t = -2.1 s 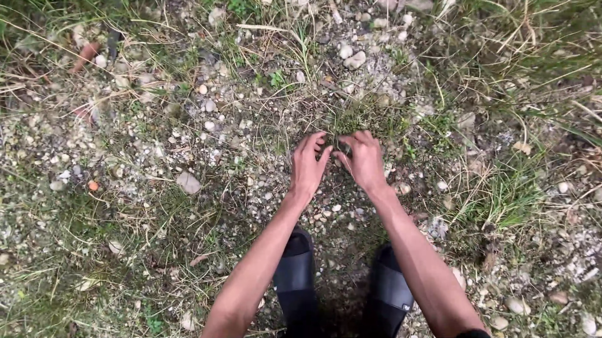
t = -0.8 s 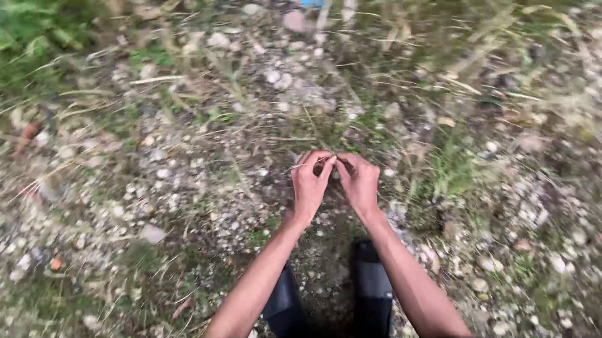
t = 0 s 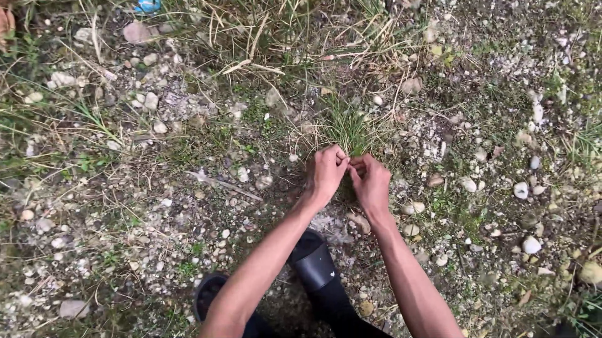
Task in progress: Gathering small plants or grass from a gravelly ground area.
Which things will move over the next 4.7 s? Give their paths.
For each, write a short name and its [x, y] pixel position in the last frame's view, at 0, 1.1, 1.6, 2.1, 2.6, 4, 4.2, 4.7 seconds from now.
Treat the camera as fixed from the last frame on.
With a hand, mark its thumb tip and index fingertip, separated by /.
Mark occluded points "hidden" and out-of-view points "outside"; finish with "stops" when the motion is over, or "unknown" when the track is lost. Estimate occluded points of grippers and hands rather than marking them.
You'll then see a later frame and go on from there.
small grass tuft: hidden [205, 169] [197, 173] [205, 179] [250, 155] hidden hidden hidden
left hand: [345, 159]/[344, 160] [213, 186]/[192, 173] [196, 181]/[192, 176] [203, 186]/[200, 182] [247, 161]/[241, 159] [283, 160]/[279, 156] [243, 167]/[239, 165] [209, 168]/[202, 156]
right hand: [352, 167]/[354, 162] [221, 176]/[211, 160] [206, 176]/[200, 169] [212, 182]/[210, 180] [254, 161]/[254, 155] [306, 161]/[305, 154] [267, 165]/[266, 159] [219, 163]/[214, 147]

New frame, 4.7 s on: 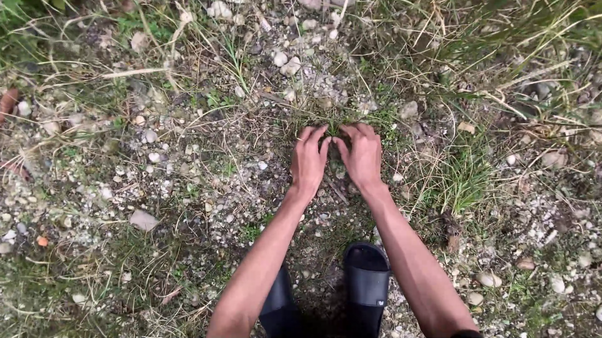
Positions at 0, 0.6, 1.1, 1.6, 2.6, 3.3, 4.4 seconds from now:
small green grass tuft: [333, 130] [336, 134] [357, 144] [446, 177] hidden hidden hidden
small grass sprig: hidden hidden hidden hidden hidden [292, 142] [315, 147]
left hand: [325, 141]/[324, 127] [331, 137]/[329, 135] [352, 149]/[350, 144] [444, 177]/[439, 175] [383, 157]/[381, 151] [289, 152]/[284, 136] [312, 149]/[310, 145]
right hand: [339, 141]/[343, 125] [342, 142]/[342, 135] [362, 152]/[363, 146] [445, 185]/[447, 179] [390, 166]/[393, 158] [298, 149]/[298, 134] [319, 153]/[322, 149]

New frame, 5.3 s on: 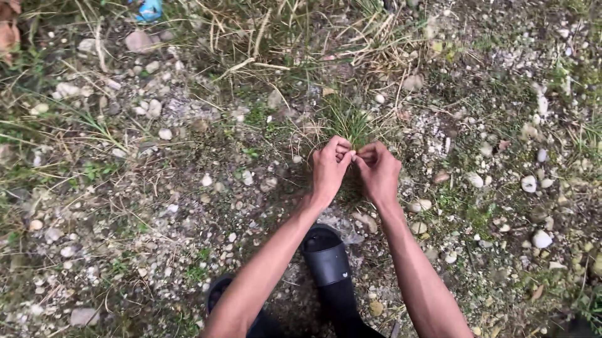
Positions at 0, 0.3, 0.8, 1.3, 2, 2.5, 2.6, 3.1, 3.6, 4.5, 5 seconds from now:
thin grass sprig: hidden hidden hidden [241, 148] [236, 149] [238, 149] [245, 147] [325, 137] [367, 167] hidden hidden
left hand: [352, 151]/[349, 146] [345, 157]/[347, 154] [270, 160]/[268, 154] [235, 156]/[228, 144] [221, 151]/[230, 152] [237, 156]/[233, 149] [245, 154]/[241, 149] [325, 147]/[320, 139] [364, 169]/[366, 164] [244, 167]/[240, 164] [186, 176]/[172, 166]
right hand: [356, 155]/[360, 150] [355, 161]/[357, 154] [300, 158]/[298, 152] [251, 145]/[248, 136] [243, 150]/[239, 144] [246, 156]/[245, 151] [252, 153]/[250, 148] [328, 152]/[331, 144] [369, 177]/[372, 170] [258, 173]/[256, 163] [196, 174]/[188, 161]

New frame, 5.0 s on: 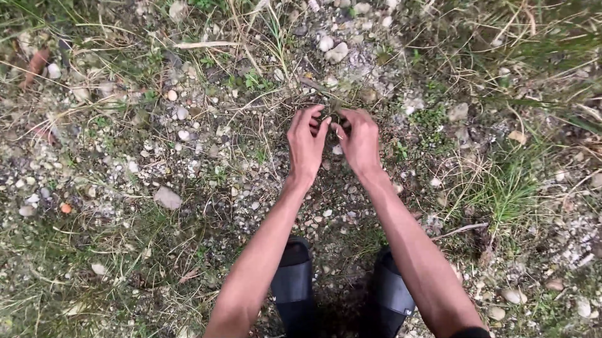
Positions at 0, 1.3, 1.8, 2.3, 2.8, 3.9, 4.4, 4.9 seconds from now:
long green grass blades: [331, 115] [328, 111] [442, 134] [495, 193] hidden hidden hidden hidden
small leafy green weed: hidden hidden hidden hidden hidden [385, 131] [427, 127] [489, 179]
left hand: [326, 123]/[321, 108] [330, 120]/[329, 113] [438, 147]/[435, 142] [488, 194]/[494, 189] [431, 151]/[432, 144] [377, 136]/[377, 130] [419, 135]/[421, 126] [487, 177]/[484, 173]
right hand: [336, 126]/[337, 111] [334, 121]/[333, 117] [436, 155]/[444, 148] [491, 206]/[497, 202] [458, 166]/[463, 161] [392, 139]/[392, 131] [429, 138]/[435, 129] [488, 185]/[494, 181]

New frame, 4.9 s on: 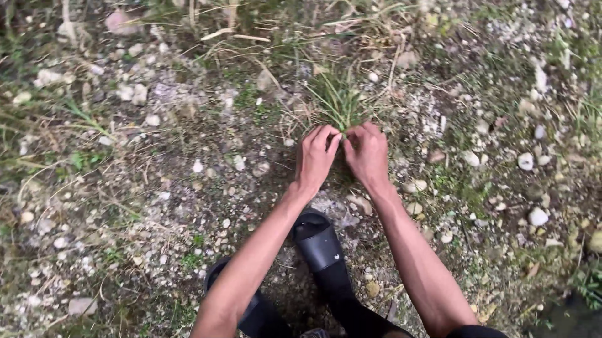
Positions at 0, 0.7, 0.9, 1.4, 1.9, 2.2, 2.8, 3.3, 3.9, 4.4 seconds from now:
tiny green sprig: hidden hidden hidden [222, 164] [221, 166] [232, 156] [324, 136] [323, 141] hidden hidden
left hand: [339, 136]/[334, 134] [289, 146]/[288, 141] [235, 159]/[228, 152] [220, 175]/[213, 167] [217, 172]/[212, 168] [230, 161]/[222, 156] [319, 138]/[315, 137] [319, 145]/[317, 140] [217, 153]/[211, 147] [170, 156]/[160, 148]
right hand: [347, 140]/[349, 134] [300, 144]/[300, 138] [253, 158]/[250, 151] [231, 167]/[227, 157] [226, 167]/[224, 160] [238, 157]/[238, 148] [329, 143]/[331, 138] [329, 144]/[332, 139] [235, 143]/[230, 135] [175, 153]/[164, 139]

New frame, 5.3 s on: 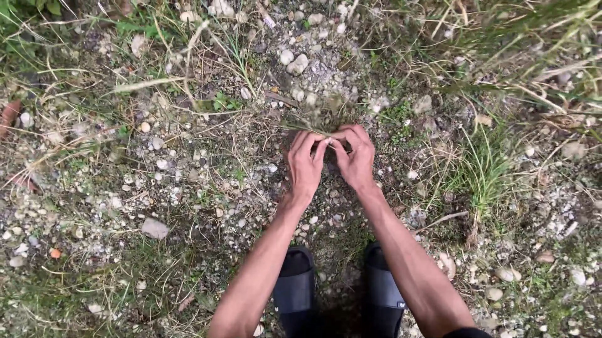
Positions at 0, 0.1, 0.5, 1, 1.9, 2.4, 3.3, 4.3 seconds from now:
wispy grass sprig: [325, 134] [336, 133] [421, 152] [469, 195] hidden hidden hidden hidden
green and dry grass blades: hidden hidden hidden hidden hidden hidden [298, 138] [449, 176]
left hand: [326, 141]/[322, 139] [335, 142]/[332, 137] [425, 156]/[417, 150] [469, 194]/[463, 192] [376, 161]/[374, 157] [302, 146]/[297, 131] [294, 143]/[294, 137] [447, 183]/[445, 172]
right hand: [334, 142]/[334, 137] [342, 141]/[343, 135] [422, 158]/[427, 154] [466, 202]/[477, 199] [393, 167]/[394, 161] [316, 150]/[311, 140] [302, 142]/[301, 137] [444, 190]/[450, 187]

